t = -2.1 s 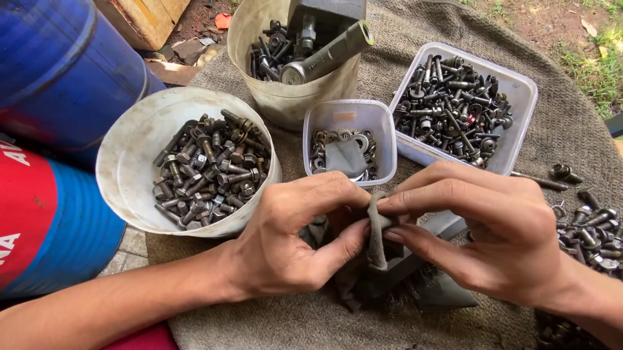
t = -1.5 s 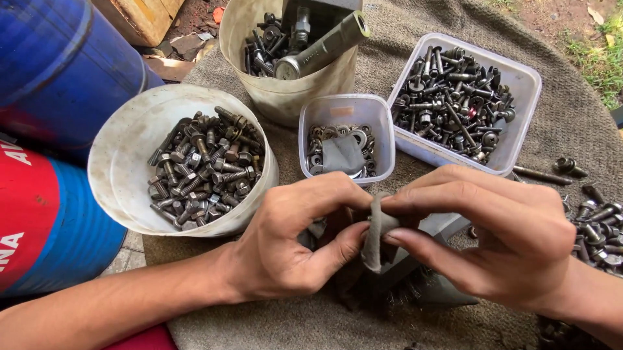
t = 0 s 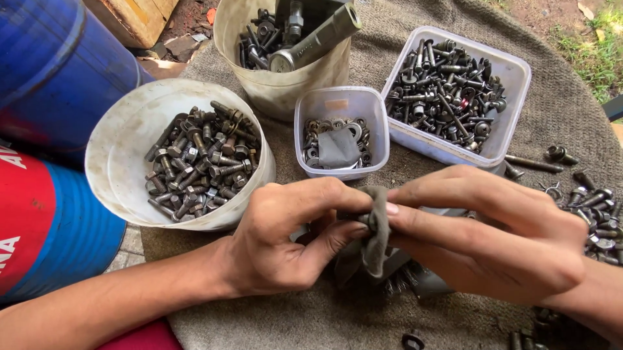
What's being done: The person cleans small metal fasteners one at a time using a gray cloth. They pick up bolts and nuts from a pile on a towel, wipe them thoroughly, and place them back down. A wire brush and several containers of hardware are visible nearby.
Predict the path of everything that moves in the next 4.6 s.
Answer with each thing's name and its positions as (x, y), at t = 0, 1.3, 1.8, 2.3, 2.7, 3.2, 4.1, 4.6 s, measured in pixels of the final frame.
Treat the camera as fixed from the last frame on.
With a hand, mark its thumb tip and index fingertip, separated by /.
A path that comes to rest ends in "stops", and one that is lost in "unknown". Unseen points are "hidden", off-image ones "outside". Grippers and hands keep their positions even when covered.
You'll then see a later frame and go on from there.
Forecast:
gray cloth: (370, 238) (377, 235) (382, 237) (377, 229) (377, 228) (374, 226) (378, 204) (388, 222)
silver hex-head bolt: (364, 220) (370, 235) (373, 234) hidden hidden hidden (367, 236) (362, 208)
left hand: (362, 229)/(372, 206) (364, 244)/(379, 232) (374, 242)/(391, 247) (366, 226)/(373, 219) (367, 229)/(370, 210) (370, 244)/(370, 244) (359, 228)/(372, 242) (356, 208)/(362, 222)
right hand: (388, 233)/(384, 211) (401, 258)/(380, 237) (413, 245)/(392, 241) (389, 226)/(409, 225) (385, 216)/(397, 214) (396, 243)/(397, 237) (402, 165)/(394, 157) (409, 207)/(405, 190)

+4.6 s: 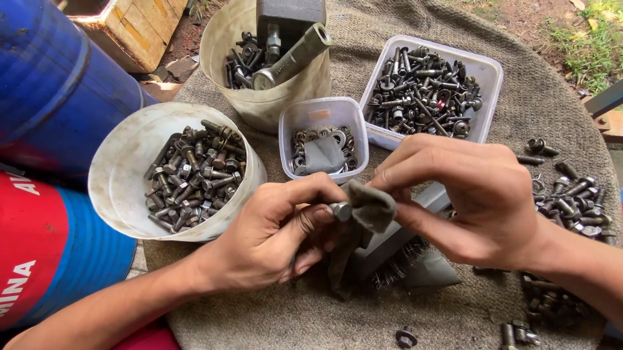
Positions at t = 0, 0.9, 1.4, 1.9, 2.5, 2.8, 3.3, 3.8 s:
gray cloth: (362, 222) (365, 230) (357, 232) (338, 223) (343, 232) (343, 222) (328, 225) (335, 229)
left hand: (333, 211)/(342, 224) (338, 212)/(351, 221) (346, 222)/(349, 235) (206, 176)/(177, 205) (339, 201)/(341, 200) (354, 205)/(310, 217) (344, 222)/(303, 219) (338, 236)/(338, 199)
right hand: (380, 207)/(376, 191) (378, 230)/(370, 202) (367, 232)/(359, 211) (382, 171)/(377, 168) (443, 220)/(457, 201) (515, 260)/(510, 250) (565, 298)/(569, 272) (542, 286)/(557, 272)

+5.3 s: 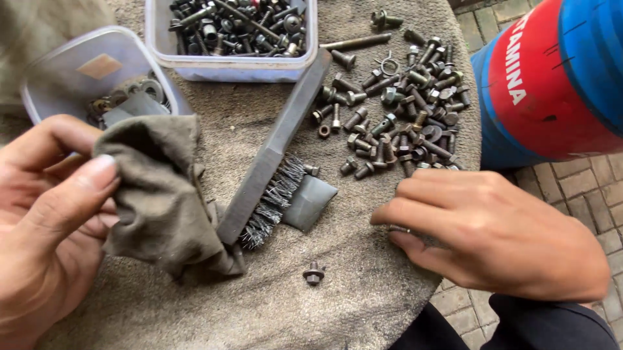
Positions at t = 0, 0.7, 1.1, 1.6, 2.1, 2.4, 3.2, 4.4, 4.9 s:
gray cloth: (164, 194) (89, 230) (88, 231) (105, 234) (112, 228) (102, 227) (116, 251) (113, 243) (84, 250)
brass-tinted hex bolt: (399, 229) hidden hidden (169, 195) hidden hidden hidden (182, 207) (191, 174)
left hand: (104, 165)/(111, 167) (105, 194)/(20, 159) (103, 208)/(86, 199) (103, 206)/(71, 221) (99, 222)/(84, 231) (106, 233)/(80, 232) (128, 239)/(113, 258) (82, 222)/(84, 225) (51, 223)/(68, 205)
right hand: (394, 237)/(386, 222) (54, 180)/(64, 143) (115, 194)/(118, 163) (100, 186)/(169, 199) (125, 212)/(152, 185) (120, 214)/(136, 180) (124, 265)/(161, 238) (124, 212)/(153, 213) (155, 176)/(154, 179)

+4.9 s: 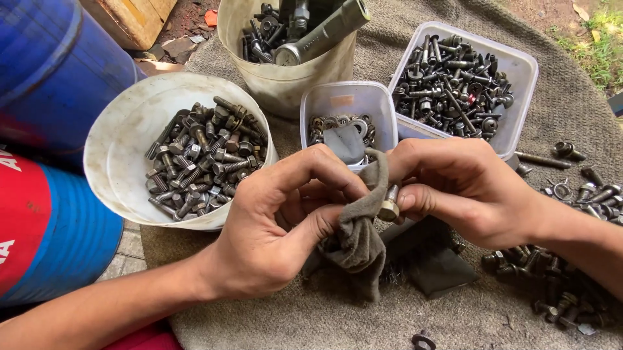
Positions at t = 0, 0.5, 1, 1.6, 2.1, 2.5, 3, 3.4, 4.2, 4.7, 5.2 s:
gray cloth: (358, 231) (354, 255) (350, 256) (357, 232) (361, 214) (341, 221) (342, 219) (350, 234) (345, 239) (334, 182) (348, 199)
short steel bolt: hidden hidden hidden hidden hidden hidden (361, 204) (363, 205) (366, 207) (399, 184) (371, 217)
left hand: (350, 204)/(363, 197) (357, 225)/(354, 220) (358, 224)/(345, 236) (346, 213)/(377, 193) (345, 215)/(373, 175) (349, 214)/(353, 215) (335, 201)/(338, 208) (339, 223)/(363, 206) (336, 228)/(364, 237) (328, 181)/(340, 134) (353, 213)/(353, 202)
right hand: (397, 200)/(380, 199) (387, 204)/(425, 219) (446, 219)/(473, 220) (469, 255)/(480, 246) unknown

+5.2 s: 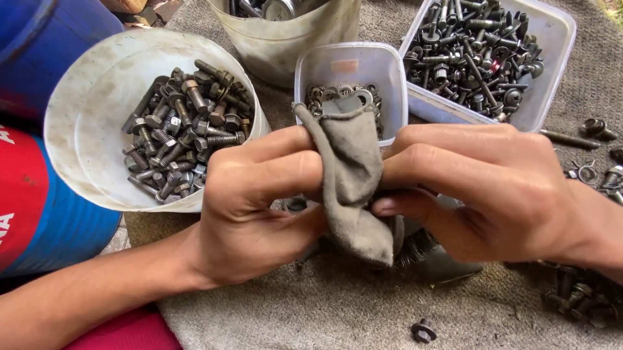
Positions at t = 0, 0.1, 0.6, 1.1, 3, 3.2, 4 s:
gray cloth: (350, 180) (350, 189) (369, 188) (292, 282) (329, 254) (333, 250) (316, 254)
wire brush: (423, 233) (423, 233) (423, 233) (438, 194) hidden (451, 40) (451, 40)
short steel bolt: (378, 201) (370, 210) hidden hidden hidden hidden (368, 209)
left hand: (356, 196)/(356, 184) (345, 196)/(348, 209) (376, 237)/(358, 210) (157, 346)/(222, 337) (338, 207)/(335, 210) (343, 200)/(339, 208) (352, 197)/(340, 200)
right hand: (378, 204)/(374, 184) (376, 209)/(373, 189) (403, 258)/(378, 179) (418, 221)/(448, 183) unknown

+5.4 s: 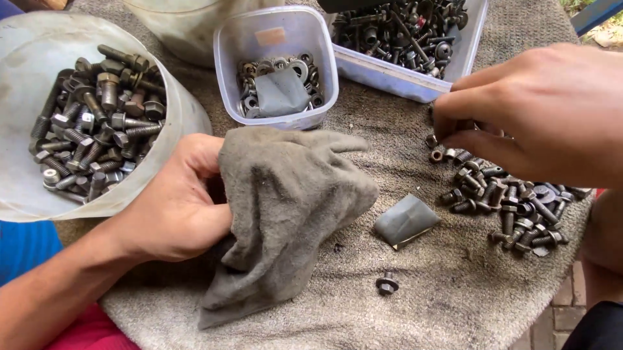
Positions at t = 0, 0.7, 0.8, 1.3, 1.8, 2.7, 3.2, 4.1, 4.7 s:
gray cloth: (284, 214) (278, 206) (281, 202) (265, 208) (255, 205) (268, 211) (263, 213) (261, 208) (266, 212)
left hand: (279, 201)/(296, 191) (293, 181)/(311, 143) (292, 177)/(314, 143) (282, 183)/(302, 153) (275, 178)/(290, 141) (302, 202)/(308, 176) (298, 206)/(313, 179) (285, 185)/(303, 174) (291, 187)/(313, 169)

